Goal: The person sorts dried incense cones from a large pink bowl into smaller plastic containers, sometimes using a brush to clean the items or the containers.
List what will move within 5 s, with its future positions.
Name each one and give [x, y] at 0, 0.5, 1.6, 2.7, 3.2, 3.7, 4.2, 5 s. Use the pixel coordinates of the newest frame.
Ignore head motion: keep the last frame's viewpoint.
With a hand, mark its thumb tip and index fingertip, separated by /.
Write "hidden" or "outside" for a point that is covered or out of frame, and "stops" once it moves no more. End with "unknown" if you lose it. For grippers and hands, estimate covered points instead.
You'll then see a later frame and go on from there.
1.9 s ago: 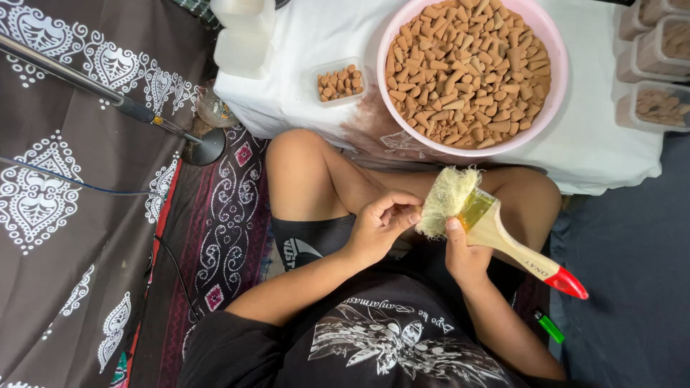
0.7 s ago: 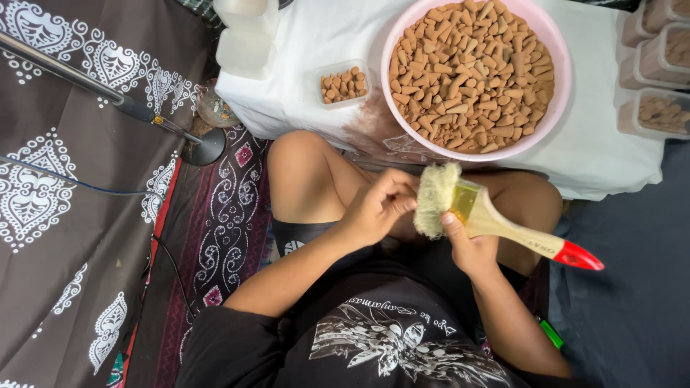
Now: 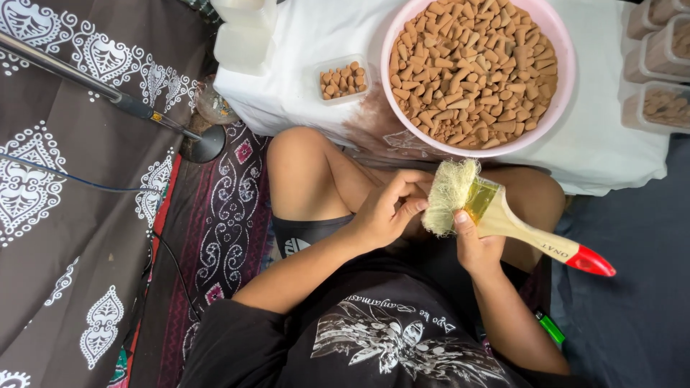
wooden paintbrush with red tip: [501, 219] [472, 231] [576, 122] stops
brown incense cone: [425, 200] [403, 171] [388, 145] [328, 88] [327, 87] hidden hidden hidden
left hand: [431, 200]/[433, 177] [396, 165]/[400, 150] [385, 154]/[383, 145] [320, 116]/[307, 71] [322, 118]/[311, 73] [321, 113]/[320, 84] [330, 108]/[342, 103] [486, 94]/[490, 87]
right hand: [457, 208]/[464, 190] [422, 226]/[430, 214] [543, 120]/[539, 90] [336, 91]/[328, 83] [343, 86]/[328, 79] [415, 102]/[413, 81] [478, 59]/[488, 35] [533, 101]/[520, 84]

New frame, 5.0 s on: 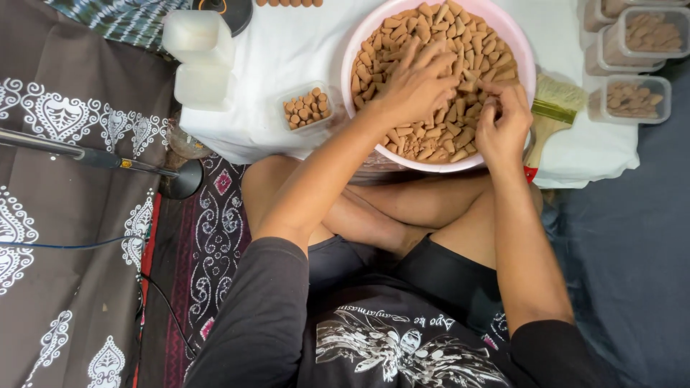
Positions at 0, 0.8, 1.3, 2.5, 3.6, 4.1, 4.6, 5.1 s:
brown incense cone: hidden hidden hidden [393, 104] [299, 106] [300, 105] hidden hidden
left hand: [452, 99]/[456, 91] [422, 65]/[451, 37] [446, 114]/[453, 98] [388, 114]/[398, 86] [297, 134]/[298, 122] [297, 137]/[300, 118] stops
right hand: [498, 104]/[483, 89] [508, 104]/[496, 92] [508, 105]/[495, 94] [396, 103]/[395, 101] [305, 106]/[300, 98] [309, 108]/[303, 96] [326, 99]/[314, 99] [347, 98]/[326, 101]

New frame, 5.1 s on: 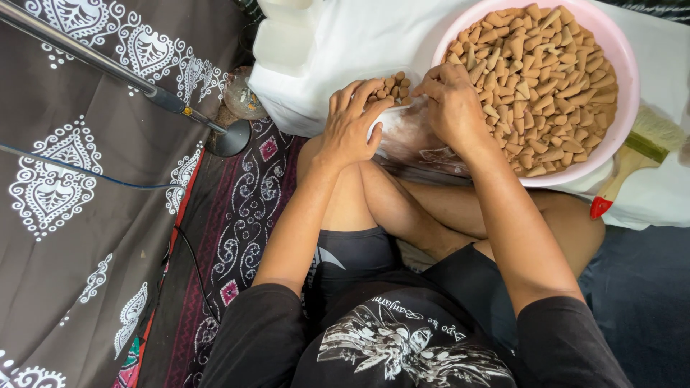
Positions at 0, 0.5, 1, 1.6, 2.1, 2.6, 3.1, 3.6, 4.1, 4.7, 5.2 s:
left hand: [378, 128]/[391, 103] [377, 125]/[386, 100] [374, 119]/[389, 94] [386, 101]/[391, 94] [387, 98]/[388, 87] [389, 94]/[389, 90] [385, 91]/[385, 85] [376, 109]/[385, 104] [343, 98]/[354, 99] [347, 97]/[358, 98] [353, 104]/[362, 94]
right hand: [439, 93]/[416, 92] [426, 102]/[393, 99] [418, 93]/[401, 89] [418, 95]/[400, 90] [419, 97]/[399, 92] [419, 97]/[398, 92] [415, 99]/[396, 92] [437, 102]/[421, 95] [581, 69]/[592, 34] [499, 58]/[506, 30] [509, 118]/[507, 100]

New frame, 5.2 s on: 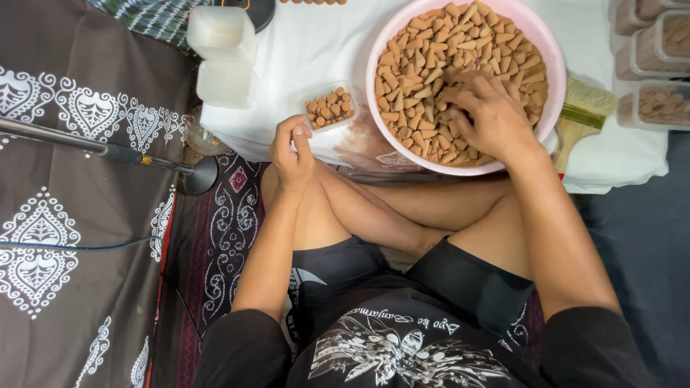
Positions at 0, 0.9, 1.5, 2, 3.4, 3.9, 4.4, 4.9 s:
left hand: [296, 128]/[304, 117] [461, 53]/[480, 43] [467, 59]/[467, 49] [452, 70]/[464, 55] [340, 109]/[338, 100] [338, 113]/[328, 106] [323, 135]/[329, 125] [320, 133]/[324, 124]
right hand: [448, 115]/[443, 98] [522, 110]/[508, 104] [520, 111]/[507, 105] [522, 112]/[509, 105] [408, 105]/[398, 90] [341, 119]/[329, 96] [344, 109]/[336, 97] [340, 113]/[334, 102]

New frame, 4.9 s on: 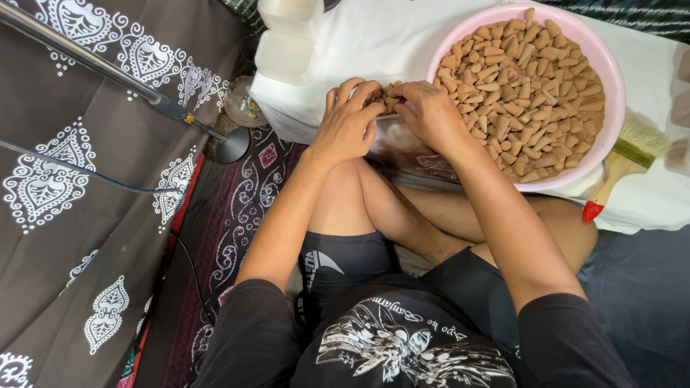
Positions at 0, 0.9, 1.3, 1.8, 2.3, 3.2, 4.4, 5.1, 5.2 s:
left hand: [372, 123]/[379, 115] [375, 123]/[380, 112] [377, 124]/[386, 107] [375, 123]/[387, 106] [376, 123]/[385, 110] [389, 116]/[398, 115] [461, 108]/[477, 102] stops
right hand: [396, 106]/[392, 94] [398, 108]/[395, 105] [411, 108]/[402, 110] [415, 107]/[402, 111] [415, 105]/[401, 105] [486, 116]/[483, 100] [542, 45]/[544, 20] [515, 136]/[522, 112] [532, 132]/[561, 98]

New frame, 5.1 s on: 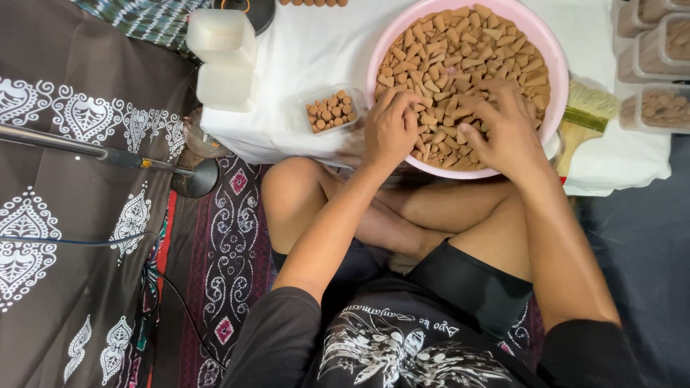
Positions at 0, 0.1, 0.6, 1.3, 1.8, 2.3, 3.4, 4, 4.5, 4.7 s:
brown incense cone: hidden hidden hidden hidden hidden hidden [335, 113] [327, 120] stops
left hand: [406, 105]/[418, 105] [405, 105]/[417, 105] [404, 102]/[414, 92] [403, 103]/[415, 98] [401, 105]/[414, 97] [399, 99]/[411, 92] [309, 142]/[313, 128] [308, 138]/[310, 125] stops
right hand: [461, 127]/[462, 102] [476, 119]/[498, 81] [433, 108]/[429, 73] [456, 93]/[456, 62] [460, 93]/[450, 65] [421, 136]/[420, 129] [338, 116]/[330, 105] [335, 124]/[326, 115] [330, 131]/[322, 117] [333, 131]/[328, 120]

